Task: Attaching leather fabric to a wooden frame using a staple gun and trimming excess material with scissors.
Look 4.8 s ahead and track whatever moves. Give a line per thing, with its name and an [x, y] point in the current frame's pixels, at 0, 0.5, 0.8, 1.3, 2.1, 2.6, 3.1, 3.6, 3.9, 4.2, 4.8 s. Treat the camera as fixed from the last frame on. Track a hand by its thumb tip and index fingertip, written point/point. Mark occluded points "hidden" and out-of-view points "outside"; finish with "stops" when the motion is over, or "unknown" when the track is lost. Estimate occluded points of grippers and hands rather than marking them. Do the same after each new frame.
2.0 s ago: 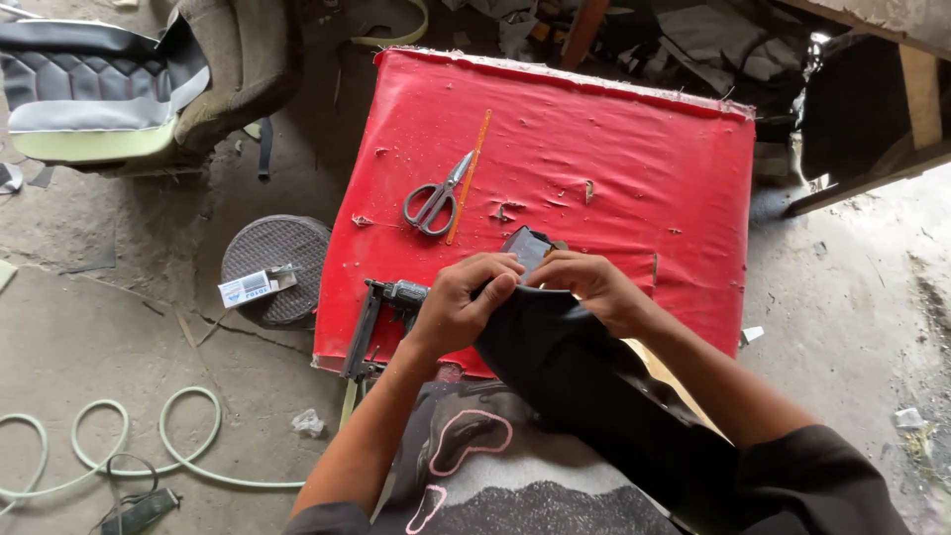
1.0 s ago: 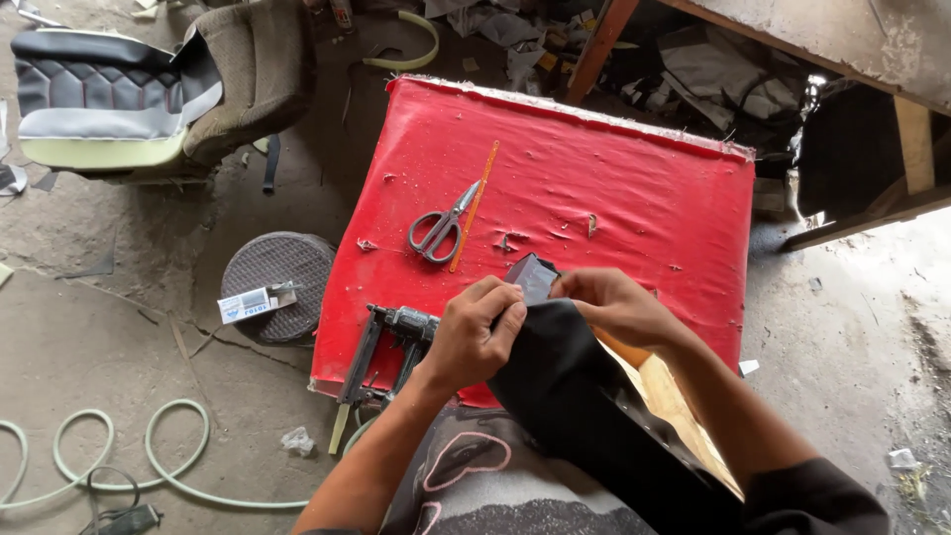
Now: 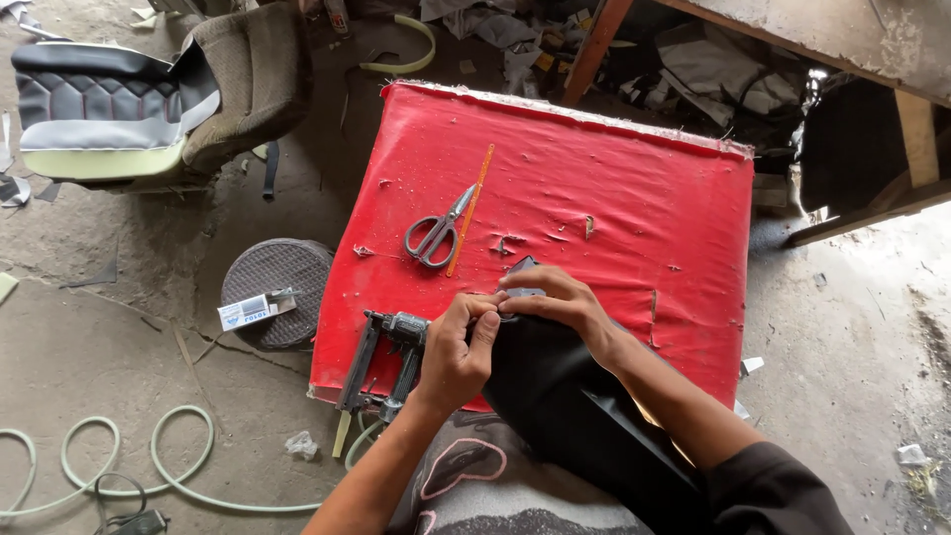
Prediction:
wooden frame covered in black leather: [602, 409] [606, 406] [603, 400] [647, 421] [633, 399] [636, 399] [648, 356] [642, 371] [621, 398] [650, 383] [663, 422]
left hand: [493, 309]/[496, 315] [489, 305]/[495, 310] [521, 314]/[521, 314] [545, 273]/[534, 288] [545, 252]/[534, 275] [550, 251]/[535, 274] [585, 211]/[568, 229] [590, 261]/[578, 205] [536, 276]/[532, 271] [541, 253]/[546, 252] [401, 390]/[380, 341]
right hand: [516, 320]/[500, 314] [506, 313]/[510, 310] [537, 303]/[543, 294] [570, 300]/[578, 320] [577, 261]/[598, 301] [579, 268]/[609, 311] [594, 245]/[618, 289] [587, 254]/[617, 293] [558, 295]/[579, 338] [580, 288]/[591, 334] [501, 338]/[508, 375]

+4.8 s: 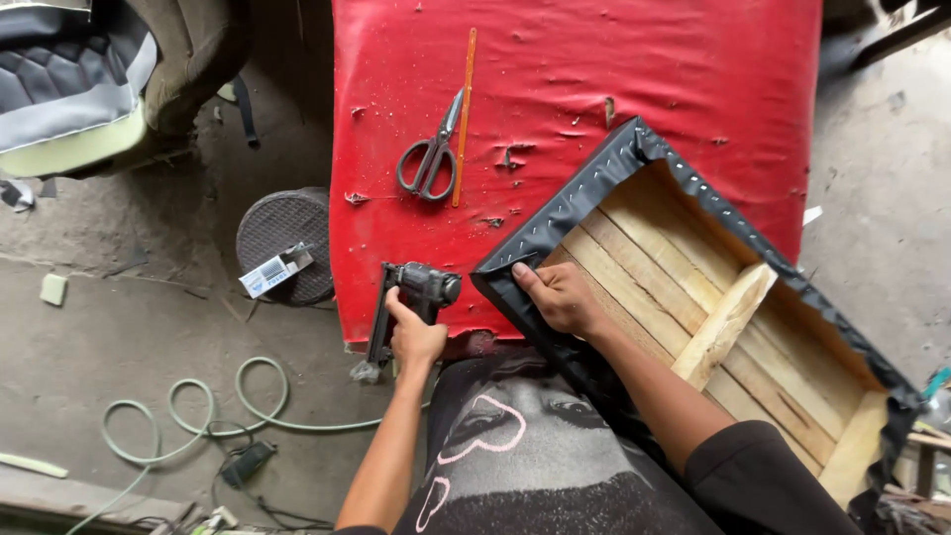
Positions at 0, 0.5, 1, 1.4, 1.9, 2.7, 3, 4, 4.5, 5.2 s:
wooden frame covered in black leather: [713, 334] [700, 348] [701, 348] [701, 348] [701, 346] [698, 353] [700, 352] [719, 353] [683, 341] [752, 317]
pneumatic staple gun: [412, 305] [427, 360] [453, 370] [471, 388] [455, 398] [425, 333] [410, 335] [403, 281] [417, 288] [535, 407]
left hand: [431, 335]/[399, 290] [433, 399]/[424, 407] [456, 407]/[448, 413] [473, 425]/[462, 423] [459, 436]/[450, 439] [423, 367]/[429, 361] [410, 369]/[427, 360] [420, 307]/[384, 283] [434, 309]/[405, 280] [736, 435]/[774, 377]
right hand: [522, 270]/[536, 308] [480, 304]/[518, 323] [477, 306]/[512, 326] [477, 305]/[511, 325] [477, 307]/[514, 324] [476, 304]/[500, 327] [480, 307]/[504, 328] [558, 333]/[568, 338] [658, 492]/[679, 484] [773, 433]/[791, 432]

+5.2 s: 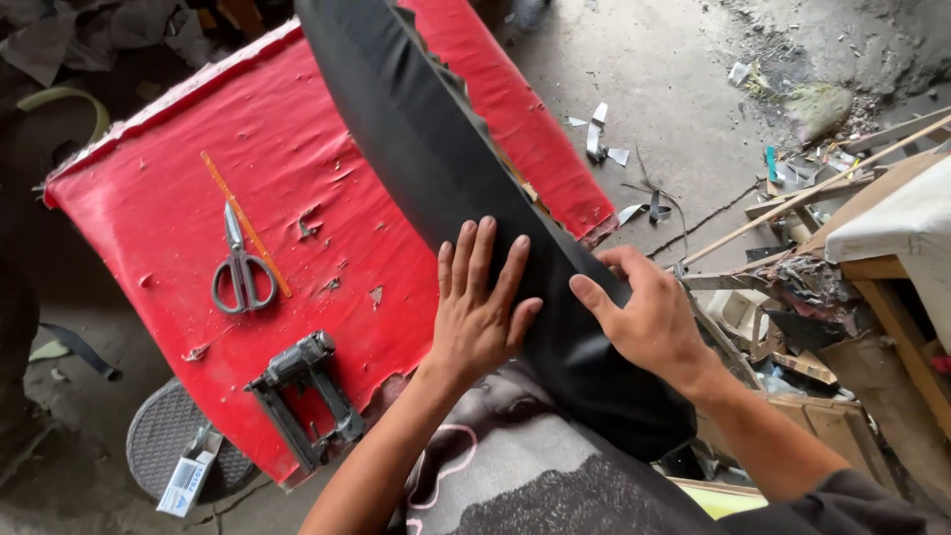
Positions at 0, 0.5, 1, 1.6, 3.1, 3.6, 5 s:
wooden frame covered in black leather: [490, 208] [515, 186] [519, 194] [501, 195] [487, 183] [446, 174] [451, 175]
pneumatic staple gun: [305, 395] [305, 395] [305, 395] [305, 395] [305, 395] [304, 381] [415, 333]
left hand: [540, 299]/[524, 239] [588, 232]/[611, 213] [627, 244]/[613, 240] [624, 242]/[594, 240] [439, 235]/[418, 213] [354, 391]/[302, 381] [429, 383]/[439, 385]
right hand: [572, 278]/[596, 268] [614, 283]/[651, 296] [604, 284]/[631, 317] [621, 275]/[625, 314] [523, 232]/[523, 265] [424, 290]/[448, 309] [434, 291]/[449, 308]

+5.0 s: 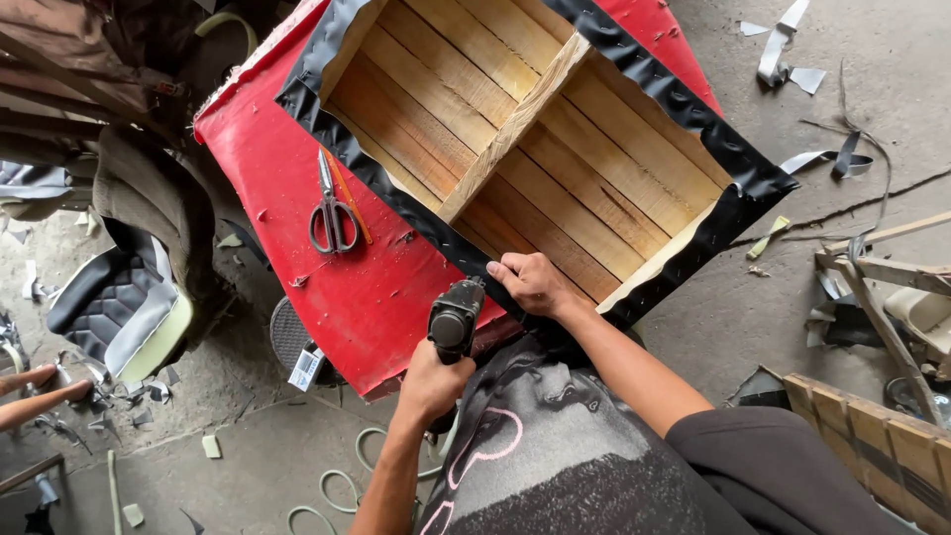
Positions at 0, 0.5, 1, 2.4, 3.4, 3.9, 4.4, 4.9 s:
wooden frame covered in black leather: [528, 137] [525, 135] [520, 136] [629, 60] [592, 243] [624, 267] [614, 227] [642, 204]
pneumatic staple gun: [453, 320] [485, 347] [402, 350] [465, 339] stops
left hand: [462, 370]/[470, 375] [485, 387]/[485, 383] [433, 366]/[403, 339] [552, 211]/[534, 159] [532, 265]/[532, 203] [840, 331]/[845, 286] [843, 324]/[825, 320] [906, 307]/[872, 295]
right hand: [493, 266]/[508, 284] [488, 266]/[500, 278] [482, 294]/[503, 269] [698, 107]/[733, 84] [894, 406]/[886, 380] [850, 379]/[866, 388] [905, 383]/[888, 391] [924, 349]/[892, 380]

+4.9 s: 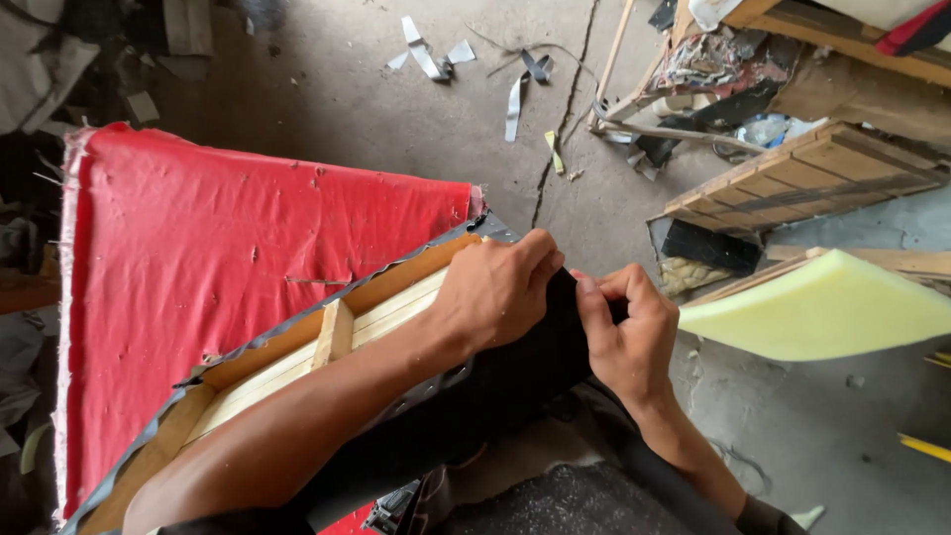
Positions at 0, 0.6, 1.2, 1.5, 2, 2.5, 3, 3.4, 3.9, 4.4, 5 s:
wooden frame covered in black leather: [349, 383] [334, 355] [364, 397] [366, 421] [366, 415] [246, 328] [220, 327] [240, 336] [235, 348] [241, 350] [243, 354]
pneumatic staple gun: [395, 508] [395, 508] [395, 508] [395, 508] [395, 508] [395, 508] [376, 528] [429, 469] [423, 427] [454, 418] [458, 401]
left hand: [556, 258]/[542, 261] [553, 243]/[539, 256] [586, 290]/[567, 307] [584, 305]/[565, 325] outside [325, 415]/[306, 421] [440, 494]/[381, 510] [505, 467]/[500, 475] [510, 433]/[507, 432] [537, 428]/[531, 428] [532, 404]/[527, 404]
right hand: [586, 277]/[599, 305] [588, 258]/[600, 283] [592, 319]/[571, 275] [600, 327]/[583, 271] [585, 302]/[557, 259] [452, 302]/[446, 248] [438, 342]/[440, 267] [443, 348]/[429, 276] [438, 353]/[432, 337] [437, 352]/[428, 338] [438, 349]/[436, 341]

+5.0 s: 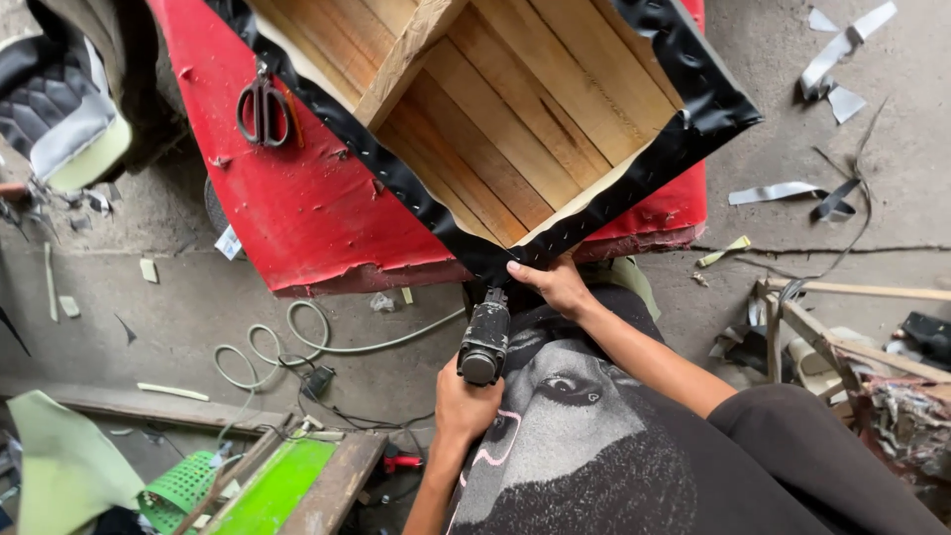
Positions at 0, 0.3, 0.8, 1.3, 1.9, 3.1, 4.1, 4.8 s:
wooden frame covered in black leather: [431, 45] [462, 23] [433, 1] outside [464, 16] [449, 1] [460, 4] [385, 78]
pneumatic staple gun: [484, 342] [441, 381] [395, 352] [393, 320] [425, 286] [373, 283] [368, 226] [368, 226]
metal scissors: [263, 104] [263, 104] [263, 104] [263, 104] [263, 104] [263, 104] [285, 88] [487, 349]
left hand: [491, 381]/[488, 372] [464, 405]/[457, 390] [421, 377]/[413, 340] [410, 352]/[407, 308] [426, 320]/[434, 307] [379, 312]/[364, 286] [313, 119]/[276, 101] [515, 367]/[517, 343]
right hand: [510, 266]/[514, 255] [529, 263]/[563, 244] [454, 228]/[495, 221] [493, 218]/[516, 241] [471, 222]/[499, 240] [457, 234]/[493, 231] [510, 264]/[534, 240] [491, 287]/[518, 282]

